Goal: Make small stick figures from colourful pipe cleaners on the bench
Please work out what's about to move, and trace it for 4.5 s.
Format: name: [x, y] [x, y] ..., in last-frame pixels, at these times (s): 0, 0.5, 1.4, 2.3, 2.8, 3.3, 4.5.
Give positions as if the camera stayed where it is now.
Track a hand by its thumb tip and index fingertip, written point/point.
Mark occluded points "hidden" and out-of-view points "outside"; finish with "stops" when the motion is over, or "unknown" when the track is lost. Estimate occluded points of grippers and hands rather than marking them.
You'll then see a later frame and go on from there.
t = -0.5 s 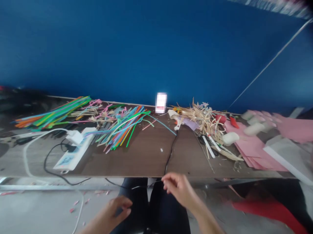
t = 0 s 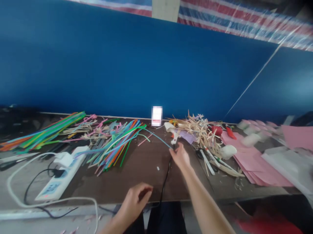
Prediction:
white hot glue gun: [174, 133] [172, 128] [161, 155] [191, 151] stops
bunch of multicoloured pipe cleaners: [117, 144] [117, 144] [117, 144] [117, 144] [117, 144] [117, 144] [122, 136]
left hand: [151, 190]/[154, 190] [116, 210]/[121, 209] [151, 157]/[144, 142] [172, 171]/[176, 159] [129, 146]/[132, 138] [146, 177]/[148, 164] [120, 151]/[114, 134]
right hand: [172, 149]/[178, 143] [175, 136]/[175, 137] [170, 174]/[168, 171] [187, 158]/[193, 154] [141, 169]/[140, 161] unknown

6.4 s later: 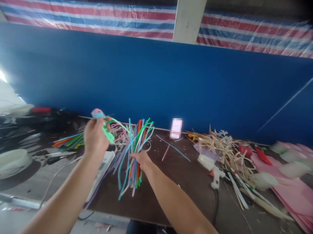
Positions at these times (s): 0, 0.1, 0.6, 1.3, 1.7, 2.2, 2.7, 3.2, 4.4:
green pipe cleaner figure with pink and blue head: [104, 125] [87, 112] [125, 140] [160, 168] [165, 174] [168, 177] [167, 178] [165, 179] [163, 173]
left hand: [107, 118]/[104, 119] [89, 105]/[87, 104] [127, 132]/[127, 132] [162, 161]/[162, 164] [167, 168]/[166, 170] [170, 171]/[170, 174] [168, 172]/[167, 175] unknown

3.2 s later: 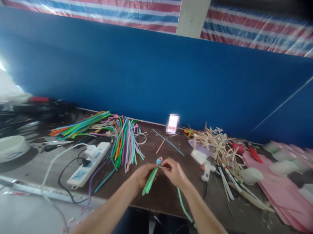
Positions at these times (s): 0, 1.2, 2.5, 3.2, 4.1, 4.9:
green pipe cleaner figure with pink and blue head: [156, 170] [155, 164] [157, 172] [158, 171] [155, 163] [155, 157]
right hand: [163, 168]/[162, 168] [161, 168]/[159, 168] [162, 171]/[164, 172] [164, 167]/[167, 171] [162, 163]/[163, 167] [164, 164]/[160, 157]

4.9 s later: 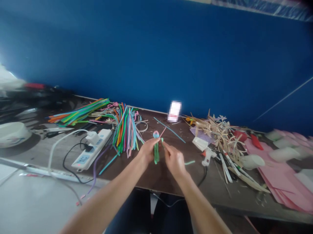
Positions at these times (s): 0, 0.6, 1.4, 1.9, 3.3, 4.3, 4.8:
left hand: [161, 138]/[160, 141] [167, 140]/[165, 141] [165, 139]/[164, 142] [166, 144]/[164, 147] [163, 138]/[160, 143] [164, 138]/[160, 144] [168, 144]/[162, 147]
right hand: [166, 150]/[161, 143] [168, 144]/[168, 147] [169, 145]/[166, 147] [172, 144]/[170, 146] [167, 148]/[164, 146] [167, 148]/[164, 147] [172, 142]/[170, 144]

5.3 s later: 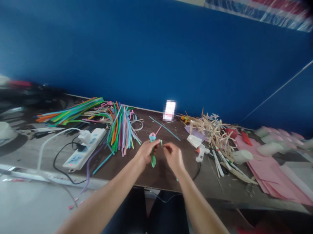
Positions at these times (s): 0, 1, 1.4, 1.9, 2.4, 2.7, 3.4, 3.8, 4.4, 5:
green pipe cleaner figure with pink and blue head: [153, 146] [153, 145] [152, 149] [154, 150] [155, 151] [157, 151] [159, 149] [159, 149] [159, 148] [162, 145]
left hand: [161, 141]/[158, 144] [161, 142]/[158, 145] [160, 143]/[160, 144] [160, 145]/[161, 145] [158, 146]/[161, 146] [159, 150]/[161, 145] [161, 149]/[161, 148] [160, 147]/[163, 148] [160, 146]/[163, 143] [163, 143]/[165, 140]
right hand: [165, 148]/[162, 147] [164, 147]/[160, 146] [166, 147]/[163, 147] [164, 146]/[161, 146] [164, 147]/[165, 149] [165, 148]/[164, 148] [166, 147]/[165, 146] [166, 147]/[165, 146] [166, 146]/[166, 145] [168, 144]/[168, 143]

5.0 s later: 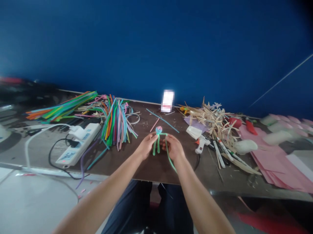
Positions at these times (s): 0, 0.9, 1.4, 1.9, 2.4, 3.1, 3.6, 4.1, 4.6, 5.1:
green pipe cleaner figure with pink and blue head: [158, 137] [152, 142] [151, 142] [150, 142] [150, 141] [152, 144] stops
left hand: [159, 136]/[161, 132] [159, 140]/[159, 141] stops
right hand: [165, 136]/[165, 136] [165, 142]/[162, 142] [162, 144]/[159, 141] [164, 141]/[161, 141] [164, 143]/[160, 143] [166, 145]/[162, 143] [167, 141]/[164, 142] [165, 144]/[162, 145] [169, 140]/[166, 140] [166, 144]/[162, 144]

